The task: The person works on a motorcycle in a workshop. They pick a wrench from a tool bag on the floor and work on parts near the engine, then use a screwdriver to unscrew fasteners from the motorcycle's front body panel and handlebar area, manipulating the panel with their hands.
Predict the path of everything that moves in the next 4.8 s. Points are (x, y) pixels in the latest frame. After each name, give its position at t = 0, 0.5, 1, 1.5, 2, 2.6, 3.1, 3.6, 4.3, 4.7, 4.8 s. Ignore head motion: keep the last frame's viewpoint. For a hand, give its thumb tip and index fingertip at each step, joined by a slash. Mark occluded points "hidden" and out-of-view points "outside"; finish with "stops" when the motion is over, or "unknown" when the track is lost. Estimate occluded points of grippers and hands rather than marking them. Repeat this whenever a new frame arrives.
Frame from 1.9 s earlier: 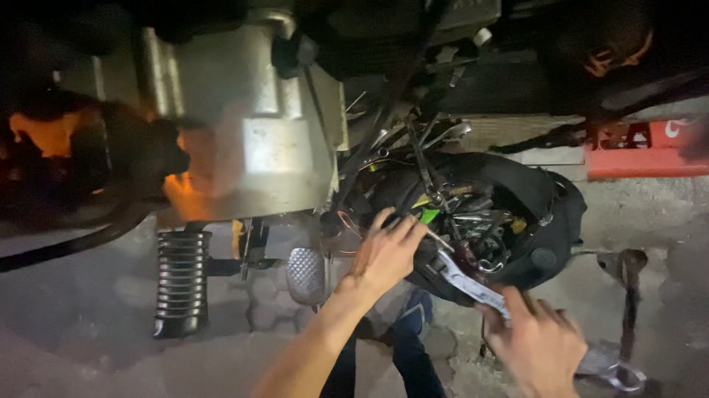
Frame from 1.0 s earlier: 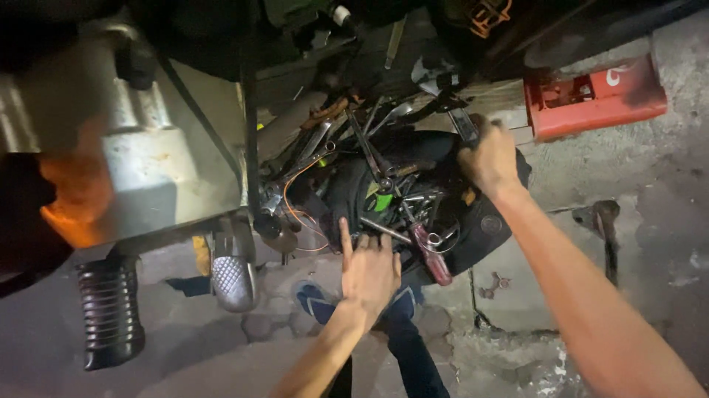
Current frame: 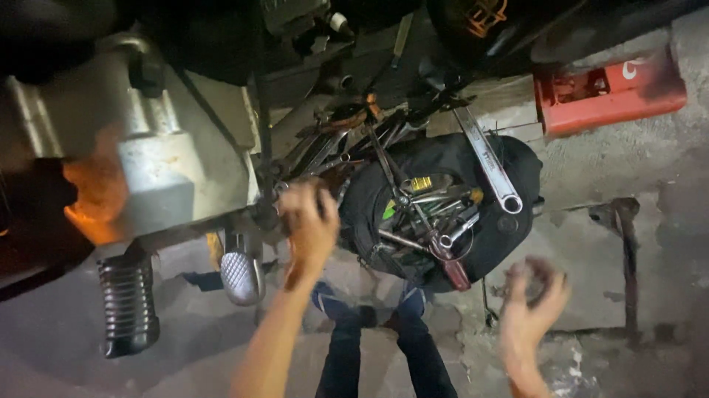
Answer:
slim silver combination wrench: hidden hidden hidden hidden hidden (368, 284) (360, 226) (319, 194) (310, 158) stops
red-handled screwdriver: (448, 262) (468, 248) (464, 255) (457, 249) (455, 247) (450, 252) (449, 279) stops
left hand: (337, 212)/(329, 205) (307, 207)/(312, 191) (269, 241)/(245, 237) (287, 172)/(278, 160) (282, 173)/(271, 172) (362, 309)/(362, 306) (351, 256)/(361, 264) (322, 208)/(313, 207) (440, 208)/(427, 205) (421, 216)/(411, 212) (420, 219)/(417, 209)
right hand: (511, 271)/(530, 262) (475, 243)/(468, 245) (471, 252)/(465, 254) (471, 254)/(457, 247) (468, 250)/(458, 244) (476, 260)/(479, 261) (492, 270)/(503, 273) (434, 270)/(439, 257) (471, 238)/(468, 198) (458, 256)/(441, 244) (454, 236)/(455, 204)

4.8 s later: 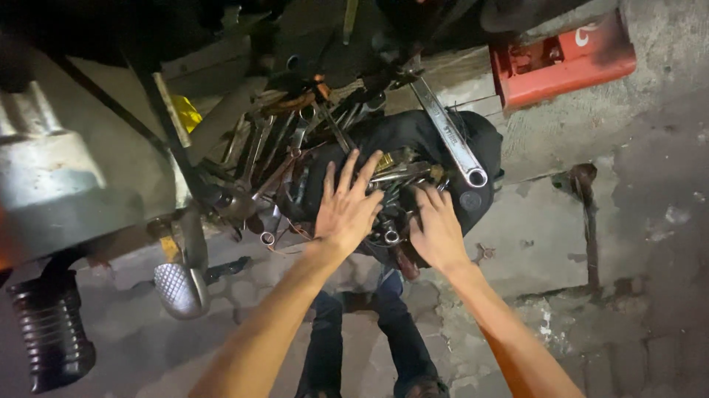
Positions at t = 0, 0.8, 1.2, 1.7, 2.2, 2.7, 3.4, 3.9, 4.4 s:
dark grey open-end wrench: hidden hidden hidden (406, 193) (381, 223) (406, 268) (384, 225) (379, 45) hidden
left hand: (379, 207)/(376, 196) (378, 206)/(379, 172) (407, 199)/(384, 178) (369, 187)/(372, 177) (369, 200)/(367, 176) (390, 312)/(380, 291) (322, 247)/(315, 215) outside outside
right hand: (414, 221)/(413, 189) (394, 203)/(408, 174) (416, 200)/(406, 187) (413, 213)/(422, 210) (382, 252)/(374, 227) (433, 210)/(410, 214) (458, 214)/(407, 204) (396, 92)/(407, 49) outside

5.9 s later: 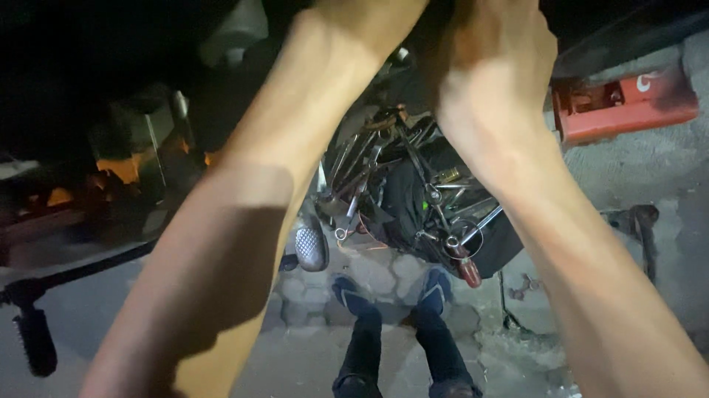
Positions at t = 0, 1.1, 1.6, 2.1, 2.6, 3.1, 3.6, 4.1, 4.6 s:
left hand: (416, 50)/(416, 43) outside outside outside (433, 25)/(435, 8) (431, 33)/(428, 15) (436, 28)/(433, 17) (436, 26)/(438, 17) (459, 24)/(447, 25)
right hand: (463, 34)/(461, 42) (475, 93)/(476, 58) (469, 95)/(474, 62) (467, 98)/(470, 63) (488, 33)/(497, 18) (540, 134)/(521, 112) (532, 69)/(554, 18) (498, 59)/(517, 59) (487, 50)/(500, 53)

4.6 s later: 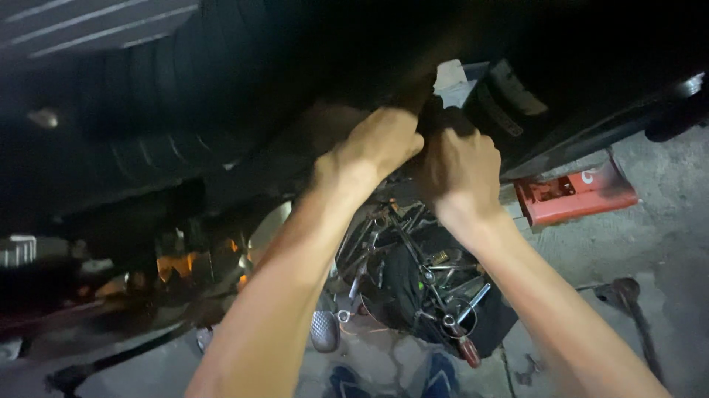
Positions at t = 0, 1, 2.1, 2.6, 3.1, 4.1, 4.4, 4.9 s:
left hand: (416, 140)/(408, 141) (419, 148)/(412, 149) (416, 141)/(399, 142) (446, 111)/(442, 112) (443, 116)/(432, 116) (450, 146)/(414, 114) (444, 160)/(422, 123) (471, 182)/(448, 147)
right hand: (439, 160)/(449, 161) (448, 166)/(451, 155) (436, 150)/(431, 148) (436, 139)/(419, 138) (465, 144)/(470, 126) (471, 126)/(473, 112) (459, 127)/(461, 108) (461, 133)/(473, 99)

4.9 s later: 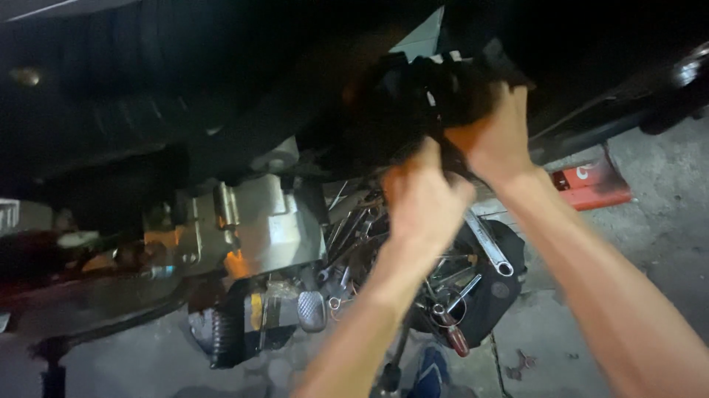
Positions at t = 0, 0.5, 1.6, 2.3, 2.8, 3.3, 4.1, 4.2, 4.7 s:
dark grey open-end wrench: hidden (541, 187) (443, 176) hidden hidden (472, 180) (470, 201) (473, 205) (463, 206)
left hand: (457, 174)/(434, 139) (457, 163)/(460, 122) (428, 321)/(425, 315) (393, 119)/(387, 116) (419, 105)/(416, 103) (416, 89)/(416, 77) (414, 77)/(411, 82) (413, 73)/(409, 77) (393, 97)/(389, 102)
right hand: (449, 124)/(460, 90) (505, 180)/(495, 187) (441, 184)/(444, 172) (441, 119)/(446, 105) (474, 143)/(474, 129) (477, 185)/(473, 163) (470, 201)/(469, 192) (470, 205)/(470, 204) (463, 209)/(462, 197)

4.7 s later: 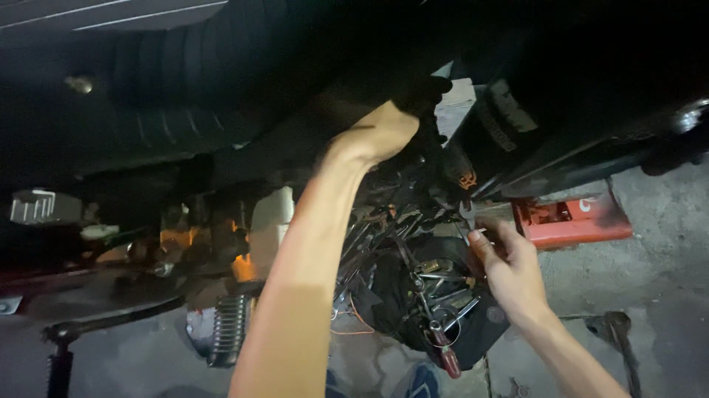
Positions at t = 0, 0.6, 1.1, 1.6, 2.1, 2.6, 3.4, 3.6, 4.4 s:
dark grey open-end wrench: (475, 232) (470, 238) (474, 242) (471, 243) (473, 244) (477, 246) (464, 250) stops
left hand: (418, 122)/(414, 126) (421, 131)/(423, 135) (444, 121)/(448, 84) (431, 130)/(426, 131) (440, 127)/(434, 134) (442, 128)/(433, 133) (442, 114)/(441, 106) (439, 106)/(440, 87) (447, 113)/(448, 92)
right hand: (476, 234)/(475, 223) (473, 243)/(472, 232) (476, 245)/(473, 239) (472, 249)/(468, 242) (473, 249)/(470, 242) (477, 250)/(474, 241) (464, 257)/(462, 251) stops

